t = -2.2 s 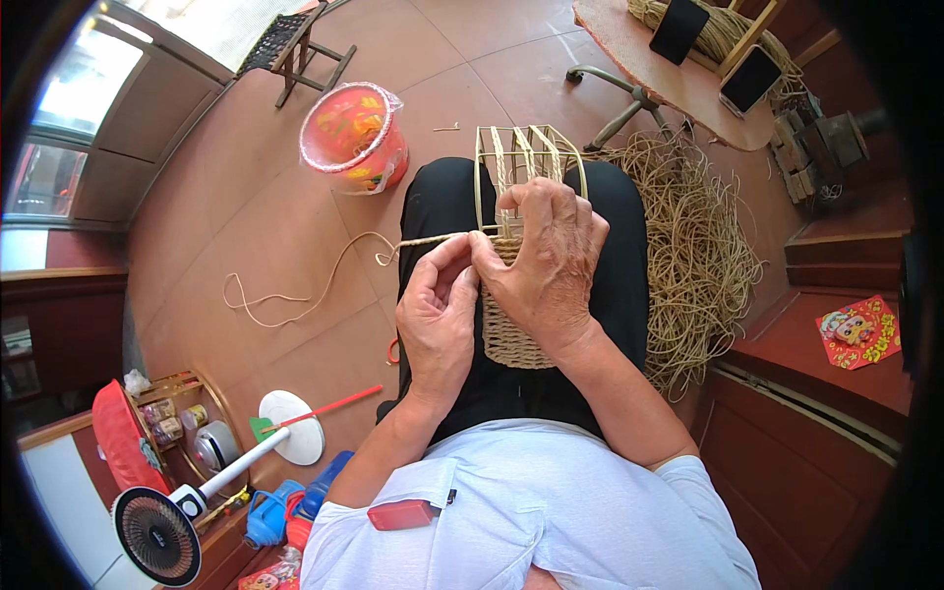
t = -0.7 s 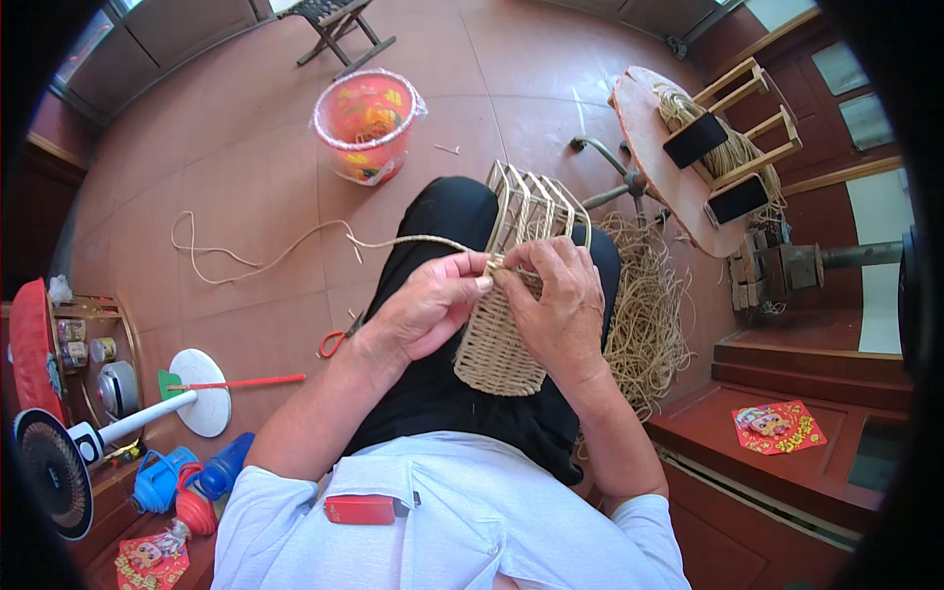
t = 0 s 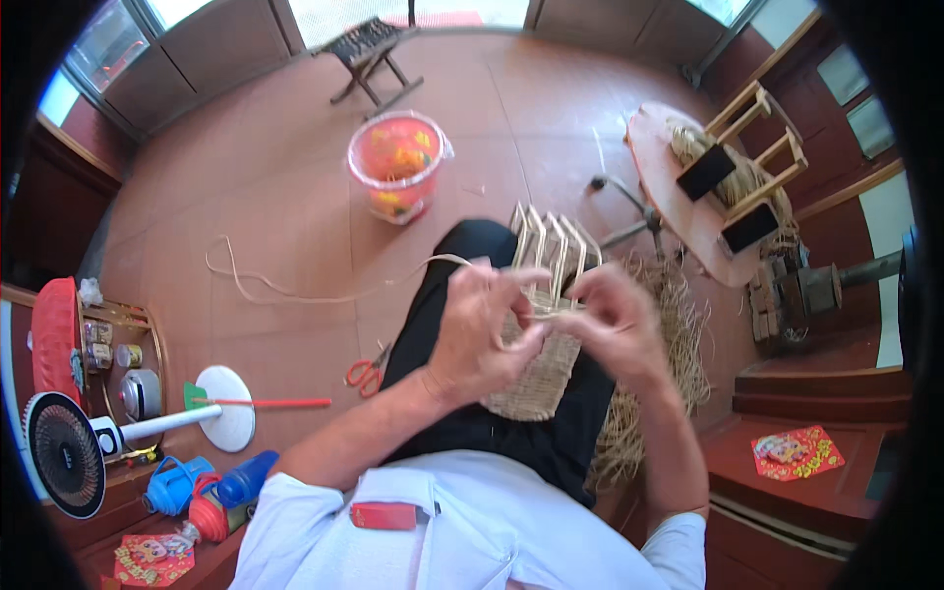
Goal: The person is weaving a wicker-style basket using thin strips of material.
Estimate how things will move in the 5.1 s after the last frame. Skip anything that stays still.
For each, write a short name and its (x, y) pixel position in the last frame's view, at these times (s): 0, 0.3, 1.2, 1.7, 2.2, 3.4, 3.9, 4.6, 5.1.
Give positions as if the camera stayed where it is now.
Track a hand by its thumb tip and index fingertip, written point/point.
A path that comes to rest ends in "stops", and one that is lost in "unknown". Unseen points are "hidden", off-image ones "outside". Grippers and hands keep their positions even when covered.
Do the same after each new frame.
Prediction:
long tan weaving cord: (395, 282) (448, 321) (520, 394) (514, 396) (520, 397) (465, 382) (462, 382) (520, 309) (563, 297)
left hand: (528, 321)/(535, 273) (235, 228)/(253, 221) (486, 307)/(489, 287) (495, 289)/(497, 281) (501, 288)/(510, 292) (490, 270)/(508, 292) (487, 269)/(504, 288) (483, 285)/(495, 285) (488, 290)/(493, 275)
right hand: (567, 311)/(578, 296) (742, 375)/(747, 372) (646, 338)/(649, 326) (613, 329)/(617, 322) (586, 326)/(591, 317) (524, 302)/(534, 302) (523, 307)/(529, 297) (528, 333)/(543, 314) (615, 342)/(631, 279)

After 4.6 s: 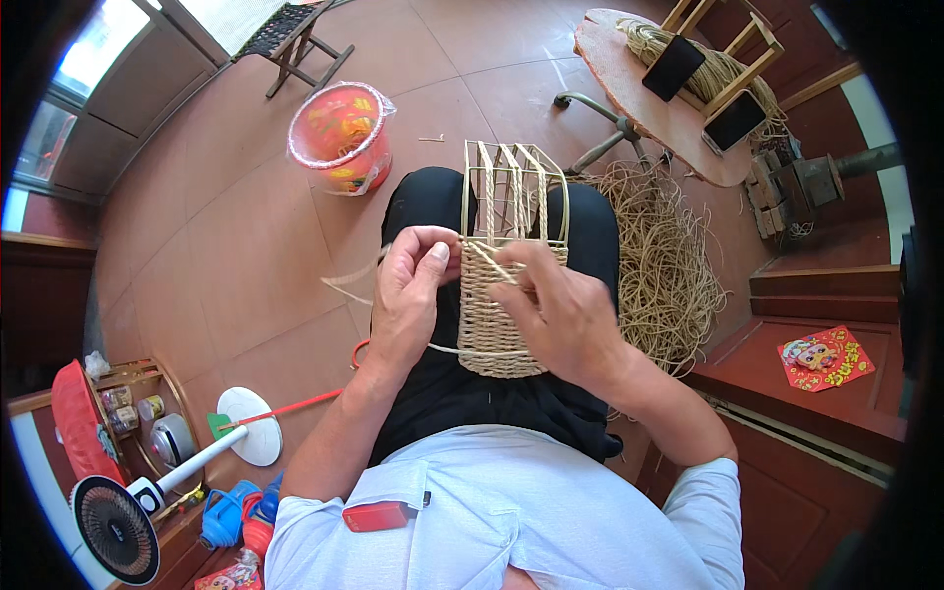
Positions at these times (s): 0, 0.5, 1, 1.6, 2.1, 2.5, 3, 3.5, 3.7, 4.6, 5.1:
long tan weaving cord: (487, 260) (531, 237) (624, 253) (683, 211) (526, 182) (508, 179) (514, 176) (517, 175) (541, 199) (502, 181) (501, 170)
left hand: (442, 243)/(456, 239) (447, 248)/(447, 230) (486, 257)/(488, 246) (492, 253)/(493, 242) (499, 231)/(495, 227) (495, 240)/(499, 226) (496, 236)/(494, 226) (487, 246)/(497, 237) (491, 254)/(513, 238) (523, 269)/(539, 239) (529, 233)/(558, 217)
right hand: (499, 286)/(511, 261) (603, 273)/(602, 201) (724, 236)/(740, 212) (841, 190)/(816, 175) (613, 222)/(604, 196) (523, 193)/(515, 139) (527, 215)/(528, 166) (539, 234)/(552, 224) (565, 239)/(583, 233) (563, 251)/(567, 225) (543, 248)/(546, 243)

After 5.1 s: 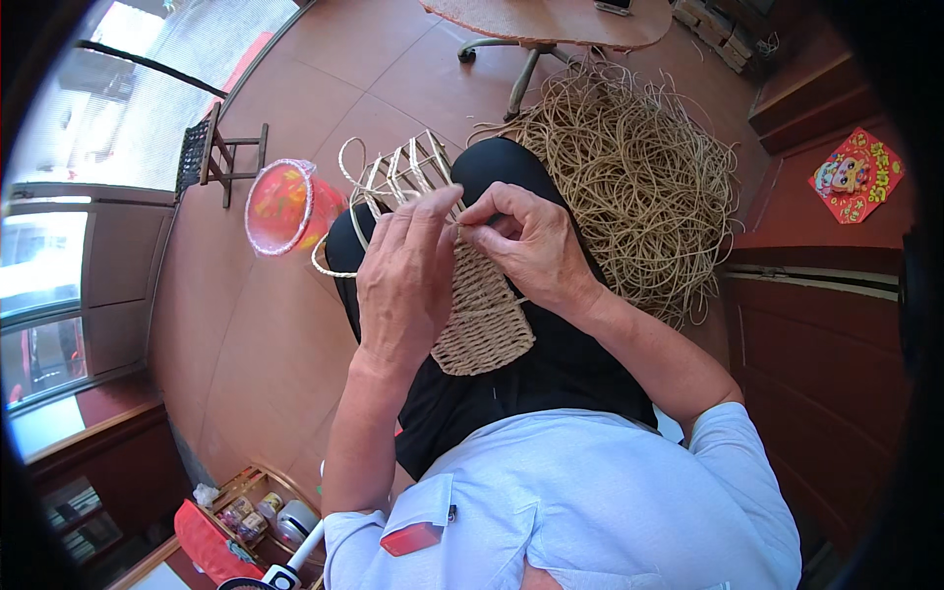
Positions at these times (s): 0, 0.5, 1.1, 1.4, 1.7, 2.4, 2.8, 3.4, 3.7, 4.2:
long tan weaving cord: (376, 192) (373, 194) (364, 195) (439, 229) (590, 192) (445, 249) (372, 250) (335, 275) (560, 181) (391, 266)
left hand: (436, 230)/(449, 200) (438, 253)/(460, 219) (432, 235)/(428, 194) (354, 271)/(354, 250) (317, 293)/(320, 278) (376, 266)/(363, 226) (258, 310)/(261, 304) (200, 422)/(194, 422) (335, 319)/(321, 294) (382, 303)/(366, 281)
right hand: (465, 231)/(469, 223) (490, 229)/(468, 191) (484, 226)/(467, 175) (521, 208)/(509, 182) (672, 166)/(673, 154) (505, 211)/(495, 199) (516, 205)/(520, 199) (513, 195)/(509, 190) (663, 115)/(660, 114) (525, 200)/(513, 188)

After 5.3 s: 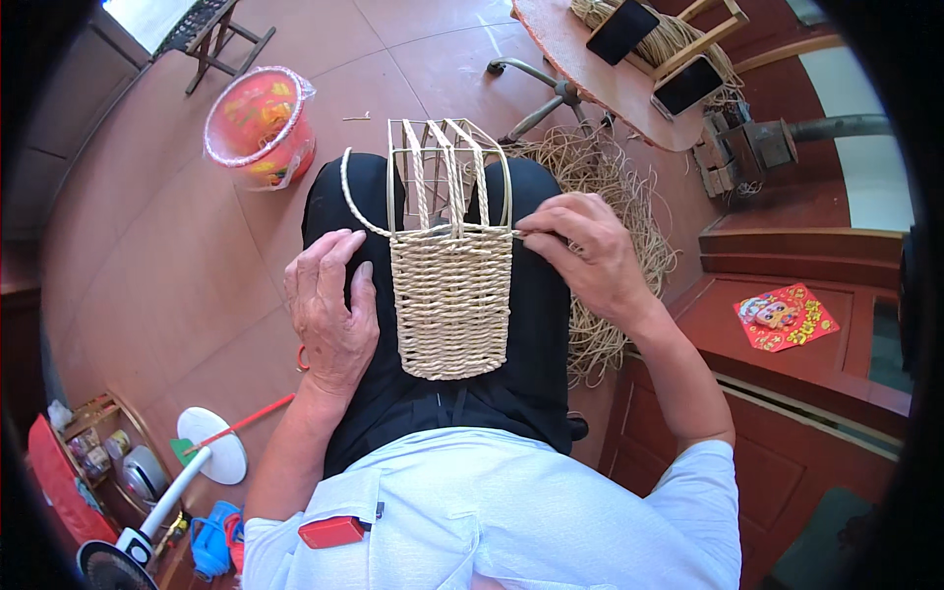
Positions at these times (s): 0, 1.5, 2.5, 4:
long tan weaving cord: (361, 218) (514, 225) (571, 248) (525, 182)
left hand: (360, 269)/(358, 234) (390, 271)/(386, 263) (372, 242)/(374, 230) (468, 227)/(457, 224)
right hand: (543, 234)/(539, 219) (524, 232)/(521, 218) (709, 251)/(715, 243) (535, 257)/(542, 237)

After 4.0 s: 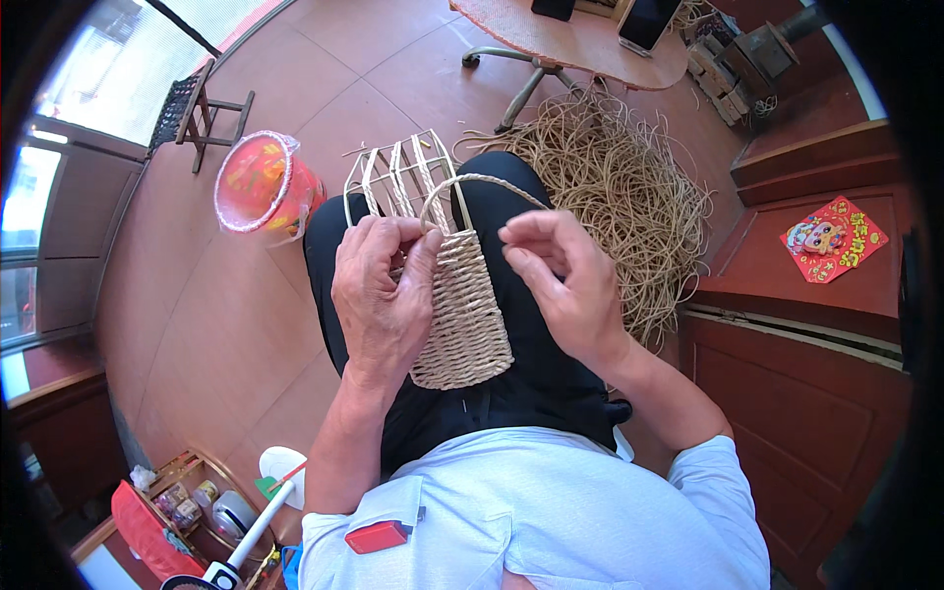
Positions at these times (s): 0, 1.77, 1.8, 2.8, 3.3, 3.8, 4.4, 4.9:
long tan weaving cord: (479, 178) (503, 219) (504, 219) (492, 199) (515, 221) (511, 216) (512, 213) (506, 210)
left hand: (436, 241)/(424, 241) (435, 278)/(455, 248) (436, 278)/(457, 247) (424, 248)/(428, 236) (447, 255)/(460, 243) (453, 250)/(452, 234) stops
right hand: (513, 250)/(514, 229) (470, 243)/(476, 227) (472, 245)/(478, 226) (469, 256)/(421, 203) (480, 265)/(436, 196) (479, 263)/(429, 205) (485, 269)/(432, 203) (487, 267)/(440, 202)

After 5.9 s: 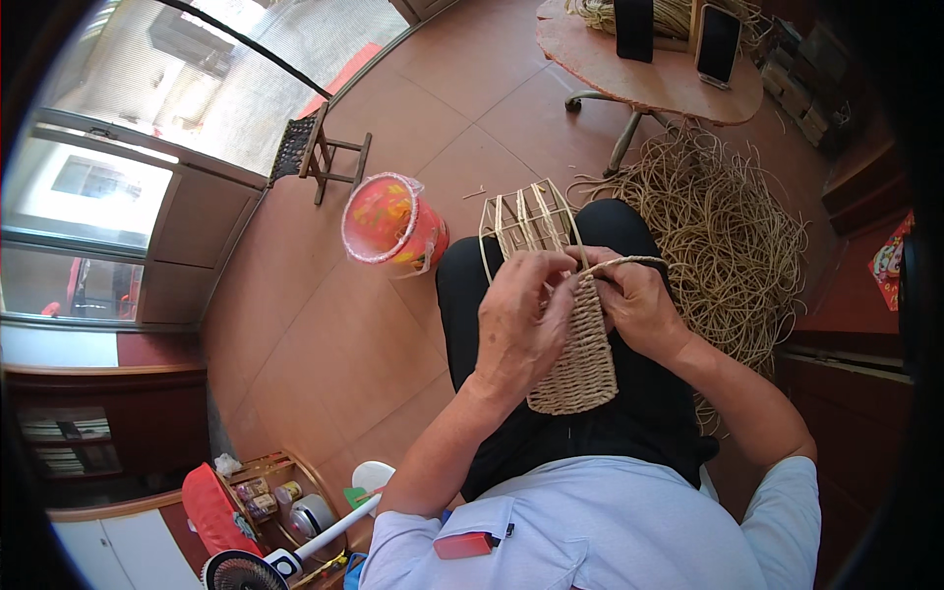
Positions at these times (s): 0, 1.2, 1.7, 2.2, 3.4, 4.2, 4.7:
long tan weaving cord: (622, 261) (617, 255) (631, 285) (623, 278) (684, 340) (591, 279) (651, 271)
left hand: (564, 280)/(564, 265) (468, 325)/(471, 319) (602, 257)/(609, 220) (304, 306)/(293, 293) (300, 333)/(303, 332) (445, 321)/(451, 309) (598, 288)/(602, 276)
right hand: (589, 277)/(571, 253) (625, 287)/(631, 288) (632, 288)/(646, 273) (788, 322)/(788, 314) (817, 502)/(815, 521) (618, 319)/(617, 295) (777, 357)/(776, 353)

